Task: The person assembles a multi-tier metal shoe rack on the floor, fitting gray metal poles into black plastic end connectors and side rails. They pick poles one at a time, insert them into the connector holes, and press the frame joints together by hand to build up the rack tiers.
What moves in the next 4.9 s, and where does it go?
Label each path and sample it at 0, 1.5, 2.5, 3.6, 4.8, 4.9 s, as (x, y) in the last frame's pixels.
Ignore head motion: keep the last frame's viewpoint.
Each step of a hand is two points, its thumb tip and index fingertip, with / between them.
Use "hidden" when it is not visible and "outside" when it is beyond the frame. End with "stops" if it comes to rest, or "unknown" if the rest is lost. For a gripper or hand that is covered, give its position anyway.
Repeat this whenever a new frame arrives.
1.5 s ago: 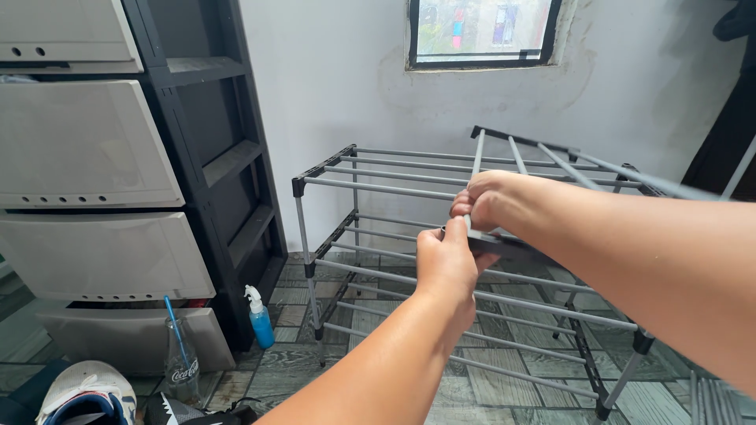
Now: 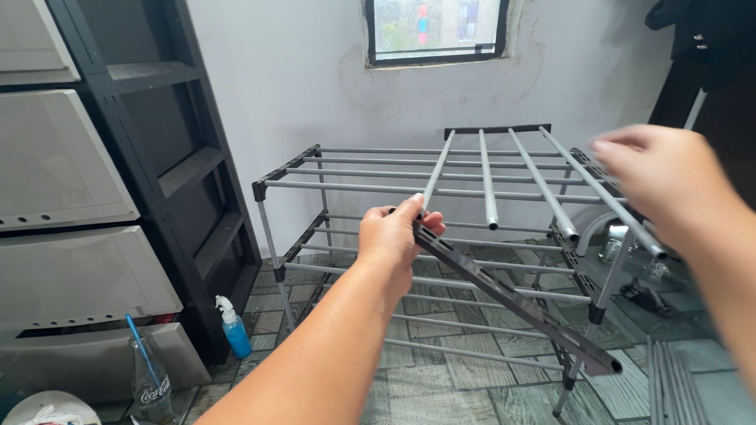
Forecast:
black plastic side rail: (508, 295) outside outside hidden hidden hidden
black plastic side rail: (497, 129) (492, 126) (492, 126) (492, 126) (709, 133) (695, 139)
gray metal pole: (438, 168) (421, 170) (421, 170) (421, 170) (492, 162) (484, 162)
gray metal pole: (487, 175) (473, 178) (473, 178) (473, 178) (519, 169) (513, 172)
gray metal pole: (539, 179) (525, 182) (525, 182) (525, 182) (565, 168) (558, 179)
gray metal pole: (598, 189) (582, 187) (582, 187) (582, 187) (600, 194) (595, 196)
left hand: (417, 199)/(405, 208) (589, 369)/(577, 338) outside/(716, 396) (519, 306)/(508, 274) (431, 179)/(438, 191) (431, 194)/(433, 208)
right hand: (592, 145)/(592, 142) outside outside (632, 202)/(579, 228) (486, 219)/(486, 230) (483, 217)/(483, 227)

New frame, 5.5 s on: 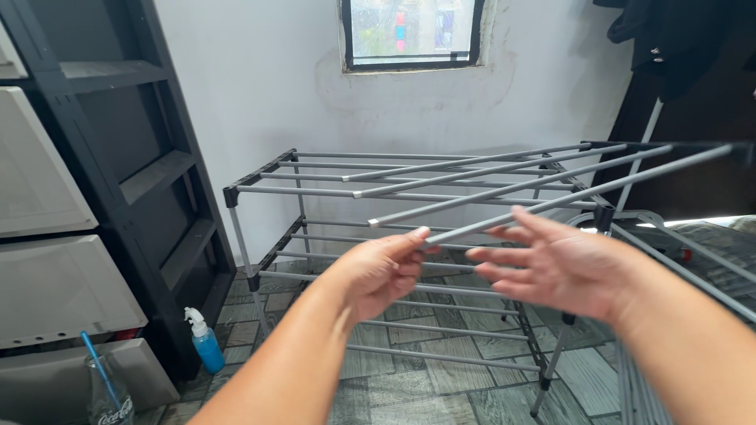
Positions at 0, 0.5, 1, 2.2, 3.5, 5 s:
black plastic side rail: (664, 146) (724, 156) (737, 163) outside outside outside
gray metal pole: (463, 163) (500, 161) (533, 174) (603, 164) (631, 168) (625, 167)
gray metal pole: (487, 172) (524, 170) (557, 188) (628, 184) (633, 196) (620, 188)
gray metal pole: (520, 187) (564, 191) (563, 208) (615, 205) (651, 229) (661, 223)
gray metal pole: (579, 196) (570, 206) (557, 219) (553, 197) (542, 212) (574, 215)
left hand: (424, 229)/(430, 250) (409, 214)/(417, 229) (340, 202)/(350, 225) (330, 134)/(367, 165) (371, 147)/(389, 156) (358, 144)/(379, 149)
right hand: (526, 211)/(496, 238) (729, 172)/(670, 195) (742, 202)/(711, 225) outside outside outside

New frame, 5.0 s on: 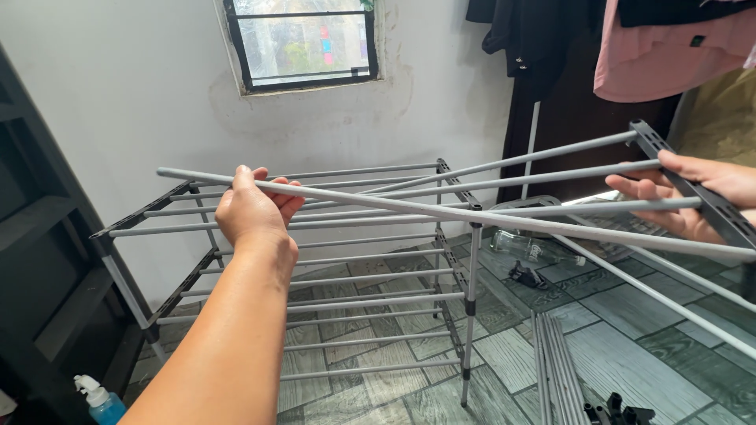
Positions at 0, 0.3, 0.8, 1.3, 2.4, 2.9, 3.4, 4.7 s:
black plastic side rail: (697, 191) (684, 181) (700, 231) (712, 269) (673, 269) (443, 252) (315, 260) (288, 271)
gray metal pole: (496, 164) (476, 153) (518, 172) (484, 186) (467, 163) (432, 171) (384, 193) (394, 170)
gray metal pole: (490, 184) (464, 144) (465, 178) (472, 209) (455, 194) (405, 188) (343, 195) (342, 182)
gray metal pole: (520, 213) (435, 148) (459, 200) (460, 237) (437, 229) (365, 202) (299, 199) (293, 192)
gray metal pole: (455, 214) (441, 201) (453, 236) (460, 289) (413, 275) (321, 211) (258, 200) (257, 188)
left hand: (238, 169)/(265, 172) (213, 160)/(244, 165) (236, 173)/(269, 177) (231, 223)/(264, 219) (237, 207)/(267, 207) (349, 241)/(364, 253) (156, 239)/(199, 258) (355, 260)/(365, 270)
right hand: (664, 151)/(621, 174) (646, 140)/(604, 162) (671, 186)/(631, 202) (673, 183)/(634, 217) (654, 162)/(609, 174) (535, 188)/(514, 194) (396, 246)/(392, 284) (400, 205)/(394, 217)

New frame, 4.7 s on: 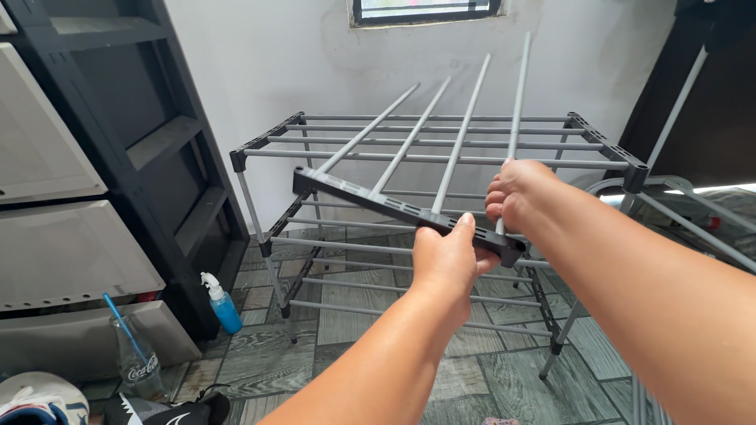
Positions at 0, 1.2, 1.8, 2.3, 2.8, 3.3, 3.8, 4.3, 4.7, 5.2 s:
black plastic side rail: (404, 214) (420, 212) (417, 209) (430, 202) (430, 202) (430, 202) (430, 202) (430, 202) (438, 206) (437, 206)
gray metal pole: (517, 124) (506, 95) (743, 274) (714, 366) outside (682, 423) hidden hidden hidden hidden
left hand: (468, 214)/(474, 227) (488, 215)/(481, 223) (483, 199)/(482, 216) (634, 287)/(568, 262) (656, 397)/(612, 326) (658, 410)/(639, 334) (568, 345)/(539, 285) (484, 258)/(432, 220) (445, 180)/(462, 195) (447, 186)/(465, 199)
right hand: (508, 164)/(503, 177) (518, 154)/(514, 178) (741, 345)/(716, 367) outside outside outside (615, 394)/(689, 364) (582, 159)/(562, 184) (454, 168)/(471, 183) (458, 179)/(463, 188)

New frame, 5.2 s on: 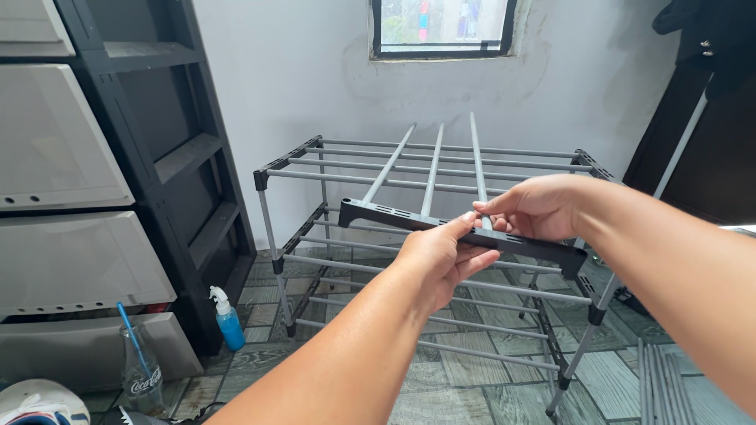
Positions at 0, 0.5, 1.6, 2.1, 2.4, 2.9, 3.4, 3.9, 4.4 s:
black plastic side rail: (461, 233) (466, 240) (474, 249) (497, 253) (487, 241) stops
gray metal pole: (478, 165) (485, 163) (487, 171) (671, 152) (673, 193) (747, 330) outside outside hidden
gray metal pole: (433, 169) (437, 167) (441, 172) (458, 175) stops
gray metal pole: (390, 163) (392, 165) (394, 168) (408, 173) (412, 163) stops
left hand: (467, 213)/(483, 226) (477, 222)/(491, 236) (491, 235)/(494, 253) (494, 220)/(507, 248) (623, 297)/(543, 265) (689, 382)/(636, 301) outside/(662, 368) outside/(673, 368) (647, 396)/(610, 319)
right hand: (475, 206)/(479, 215) (481, 208)/(488, 221) (496, 201)/(511, 206) (650, 216)/(638, 237) (672, 243)/(664, 264) (729, 412)/outside outside outside outside/(745, 416)

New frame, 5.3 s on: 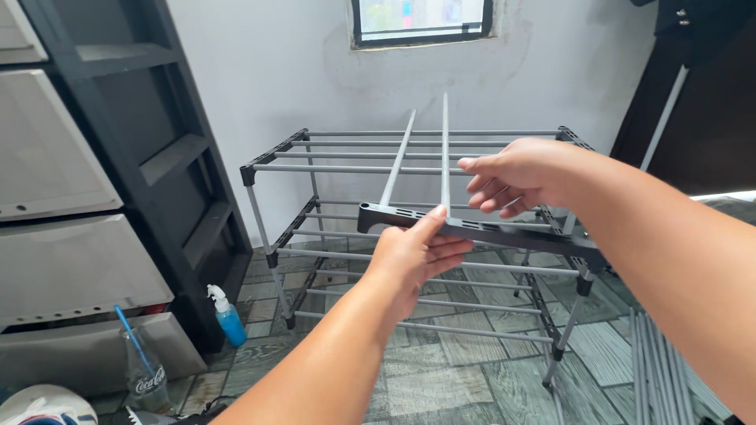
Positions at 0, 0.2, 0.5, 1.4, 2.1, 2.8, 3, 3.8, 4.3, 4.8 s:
black plastic side rail: (478, 233) (481, 233) (473, 241) (471, 244) (480, 249) (503, 227) (552, 237) outside outside outside
gray metal pole: (445, 151) (445, 146) (445, 144) (444, 141) (450, 128) (473, 142) (554, 138) (707, 391) outside outside
gray metal pole: (399, 157) (400, 154) (400, 151) (398, 148) (402, 123) (437, 104) (478, 106) (714, 251) (671, 271) (663, 283)
left hand: (442, 206)/(457, 223) (448, 214)/(467, 225) (447, 223)/(461, 238) (446, 228)/(462, 241) (458, 233)/(467, 238) (487, 217)/(494, 226) (528, 222)/(538, 235) (662, 399)/(661, 414) (628, 407)/(627, 423) (621, 411)/outside
right hand: (463, 166)/(473, 192) (437, 187)/(449, 210) (440, 199)/(445, 212) (434, 199)/(445, 210) (442, 194)/(451, 205) (503, 170)/(508, 182) (585, 175)/(586, 189) outside outside outside

